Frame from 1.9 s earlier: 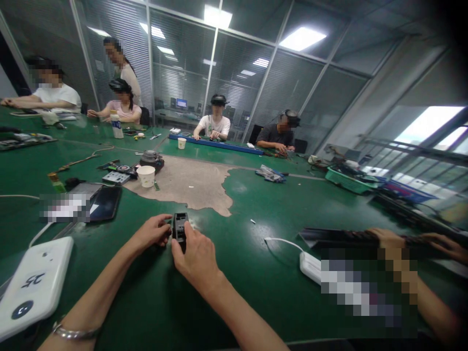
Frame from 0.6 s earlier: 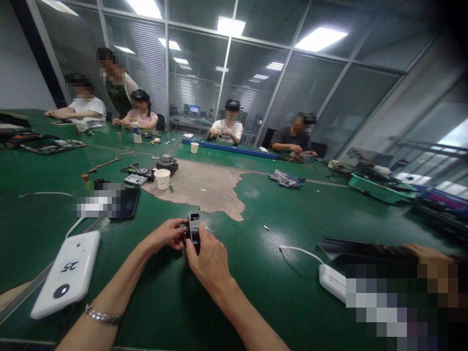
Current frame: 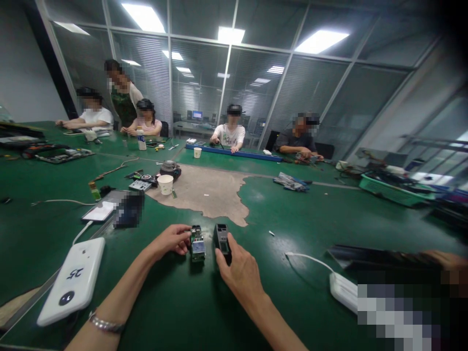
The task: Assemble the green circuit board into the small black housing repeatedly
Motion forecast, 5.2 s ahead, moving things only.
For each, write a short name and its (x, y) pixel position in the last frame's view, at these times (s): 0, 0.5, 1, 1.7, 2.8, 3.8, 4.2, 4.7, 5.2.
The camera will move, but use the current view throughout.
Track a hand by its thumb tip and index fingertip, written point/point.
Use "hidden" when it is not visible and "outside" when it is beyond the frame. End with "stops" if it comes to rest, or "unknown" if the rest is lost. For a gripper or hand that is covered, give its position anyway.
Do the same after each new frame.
small black housing: (222, 241) (225, 241) (223, 241) (199, 234) (201, 231) (221, 242) (221, 242) (199, 234) (195, 241)
right hand: (222, 250)/(228, 234) (222, 251)/(236, 228) (225, 254)/(229, 235) (199, 248)/(206, 227) (201, 245)/(207, 225) (221, 256)/(232, 233) (223, 254)/(229, 236) (198, 246)/(206, 227) (191, 257)/(203, 235)

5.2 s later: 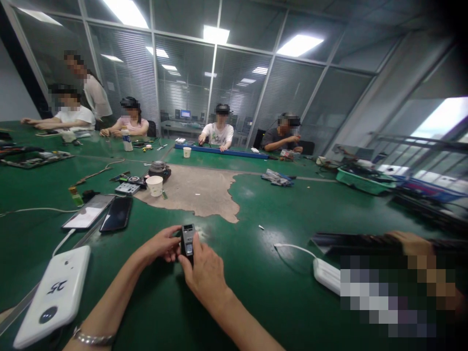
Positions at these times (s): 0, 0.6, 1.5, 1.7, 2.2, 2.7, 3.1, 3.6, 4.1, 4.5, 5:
small black housing: (188, 241) (196, 232) (224, 241) (225, 241) (207, 237) (194, 239) (194, 241) (193, 244) (208, 232) (218, 244) (218, 244)
green circuit board: hidden (187, 249) (195, 247) (196, 249) (190, 250) hidden hidden hidden (191, 247) stops
left hand: (185, 240)/(187, 228) (188, 239)/(191, 232) (195, 239)/(194, 226) (196, 240)/(195, 226) (192, 242)/(192, 229) stops
right hand: (184, 257)/(195, 234) (198, 243)/(205, 221) (219, 259)/(230, 231) (222, 255)/(228, 233) (204, 253)/(213, 228) (189, 253)/(200, 230) (190, 256)/(199, 233) (188, 262)/(198, 237) (206, 244)/(214, 223) (218, 257)/(223, 237) (218, 257)/(226, 235)

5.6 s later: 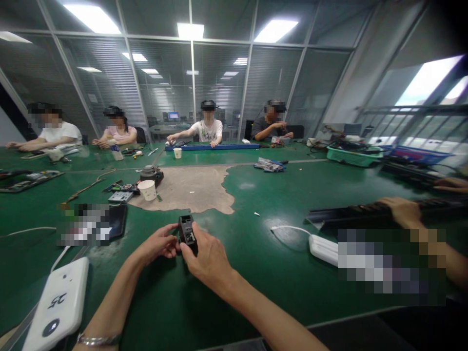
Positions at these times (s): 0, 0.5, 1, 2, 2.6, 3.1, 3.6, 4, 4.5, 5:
small black housing: (187, 232) (184, 240) (185, 240) (215, 235) (215, 234) (185, 232) (184, 239) (188, 238) (198, 223) (209, 233)
right hand: (185, 245)/(193, 223) (180, 259)/(190, 232) (182, 258)/(189, 231) (212, 252)/(223, 221) (214, 245)/(218, 223) (182, 247)/(190, 222) (181, 260)/(189, 229) (185, 258)/(192, 227) (197, 239)/(205, 213) (208, 249)/(214, 223)

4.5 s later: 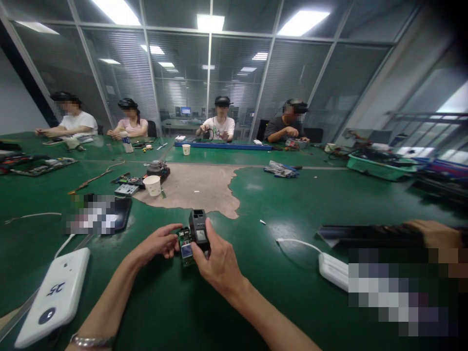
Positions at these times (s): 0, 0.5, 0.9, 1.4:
small black housing: (199, 229) (210, 239) (210, 239) (201, 236)
right hand: (196, 246)/(207, 219) (207, 256)/(216, 229) (209, 254)/(214, 230) (202, 250)/(208, 225)

